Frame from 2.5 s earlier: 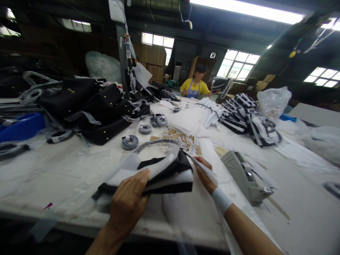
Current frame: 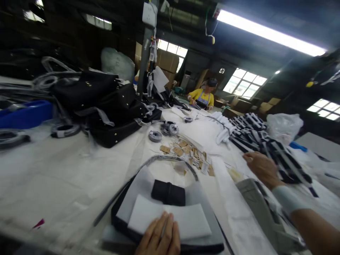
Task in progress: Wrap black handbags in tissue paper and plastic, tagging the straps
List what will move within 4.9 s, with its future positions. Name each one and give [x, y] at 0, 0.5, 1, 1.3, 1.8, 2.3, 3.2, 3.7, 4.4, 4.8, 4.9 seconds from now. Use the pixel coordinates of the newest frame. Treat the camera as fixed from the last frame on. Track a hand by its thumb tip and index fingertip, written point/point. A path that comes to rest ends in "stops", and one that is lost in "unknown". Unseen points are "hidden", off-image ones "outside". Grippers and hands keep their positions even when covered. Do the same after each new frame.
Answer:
coiled strap in plastic wrap: [155, 135] [155, 135] [168, 138] [201, 147] [210, 162] stops
clear plastic strip: hidden hidden hidden hidden hidden [188, 178] [190, 224] [190, 216] outside outside [199, 253]
right hand: [245, 154]/[242, 158] [158, 143]/[159, 140] [169, 146]/[170, 143] [203, 151]/[202, 147] [178, 169]/[187, 176] [180, 167]/[182, 172] [195, 247]/[183, 227] [196, 254]/[186, 227] outside outside outside

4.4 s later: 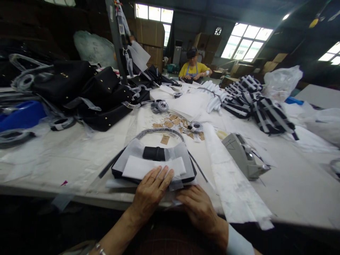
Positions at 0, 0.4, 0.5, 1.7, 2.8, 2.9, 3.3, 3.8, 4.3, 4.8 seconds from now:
clear plastic strip: [176, 186] [182, 193] [178, 182] [179, 171] [179, 185] [178, 182] [176, 172] [174, 173] [176, 181] [175, 171]
left hand: [166, 184]/[173, 173] [168, 182]/[174, 170] [169, 182]/[174, 171] [169, 184]/[175, 174] [169, 185]/[175, 175] [168, 182]/[173, 172] [169, 178]/[175, 170] [168, 178]/[175, 170] [169, 179]/[176, 171] [175, 184]/[176, 170]
right hand: [184, 200]/[176, 199] [191, 216]/[187, 210] [196, 185]/[196, 190] [175, 157]/[175, 157] [177, 195]/[171, 176] [178, 187]/[172, 177] [180, 183]/[176, 181] [182, 188]/[176, 189] [181, 198]/[178, 195] [176, 180]/[176, 183]

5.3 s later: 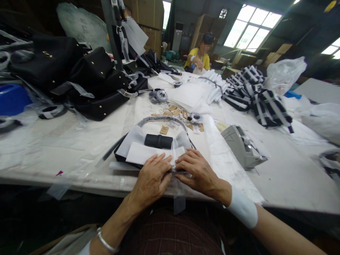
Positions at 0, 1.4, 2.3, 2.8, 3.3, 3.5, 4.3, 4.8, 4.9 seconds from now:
clear plastic strip: [174, 159] [177, 180] [174, 175] [178, 191] [176, 192] [176, 190] [178, 156] stops
left hand: [170, 172]/[173, 170] [173, 169]/[176, 166] [172, 168]/[177, 164] [172, 168]/[177, 163] [172, 168]/[177, 164] [173, 168]/[177, 164] [173, 164]/[175, 161] [176, 165]/[178, 160] [176, 166]/[178, 160]
right hand: [176, 174]/[177, 171] [172, 166]/[161, 154] [185, 201]/[173, 195] [183, 197]/[175, 185] [184, 197]/[174, 198] [185, 197]/[173, 200] [175, 154]/[177, 157] [176, 153]/[178, 154] [176, 153]/[178, 154]

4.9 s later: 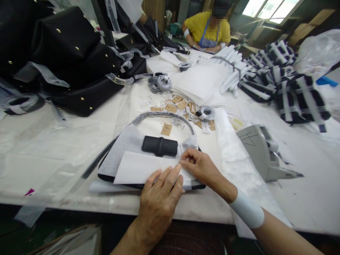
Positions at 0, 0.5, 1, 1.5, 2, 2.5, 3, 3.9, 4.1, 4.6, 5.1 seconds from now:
clear plastic strip: [183, 166] [181, 167] [186, 169] [184, 166] [185, 166] [184, 168] [188, 175] [184, 168] [185, 165] [186, 169] [204, 162]
piece of clear tape: hidden hidden hidden [298, 156] [299, 186] [201, 179] [175, 164] [181, 148] hidden hidden hidden
left hand: [181, 187]/[185, 177] [181, 187]/[185, 180] [180, 193]/[187, 180] [176, 188]/[183, 176] [180, 190]/[185, 179] [181, 187]/[185, 181] [179, 188]/[183, 177] [181, 185]/[183, 179] [182, 185]/[183, 180] [182, 186]/[184, 180] [154, 183]/[157, 170]
right hand: [181, 162]/[183, 163] [211, 146]/[212, 140] [287, 158]/[284, 165] [307, 162]/[303, 166] [302, 193]/[308, 201] [205, 175]/[207, 178] [176, 159]/[182, 160] [181, 148]/[176, 139] [181, 133]/[179, 129] [181, 158]/[174, 153] [181, 180]/[167, 167]

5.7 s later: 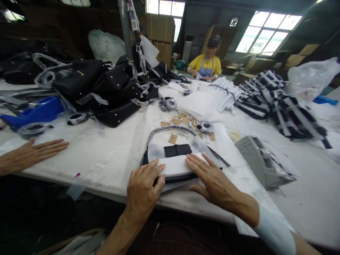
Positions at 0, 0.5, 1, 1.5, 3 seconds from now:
left hand: [162, 174]/[165, 166] [157, 186]/[161, 173] [156, 190]/[162, 176] [154, 183]/[161, 177] [158, 181]/[165, 171]
right hand: [192, 183]/[185, 161] [174, 184]/[166, 170] [172, 187]/[164, 173] [173, 181]/[163, 173] [166, 184]/[165, 169]

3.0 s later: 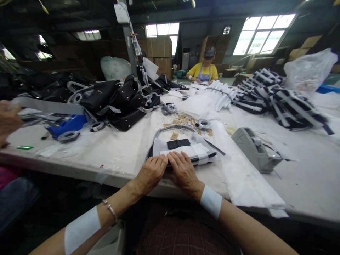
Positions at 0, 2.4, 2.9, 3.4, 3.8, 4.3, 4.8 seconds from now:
black handbag with white tissue padding: [181, 150] hidden hidden [170, 147] [168, 145] [167, 142] [167, 139]
clear plastic strip: [201, 152] [201, 152] [201, 152] [189, 145] [185, 138] [185, 137] [185, 135]
clear plastic strip: hidden [225, 137] [224, 132] [228, 168] [206, 185] [196, 187] [192, 178]
right hand: [169, 169]/[167, 156] [227, 132]/[230, 130] [226, 124]/[229, 125] [220, 151]/[218, 151] [202, 156]/[200, 156] [182, 159]/[180, 154] [177, 158]/[176, 157]

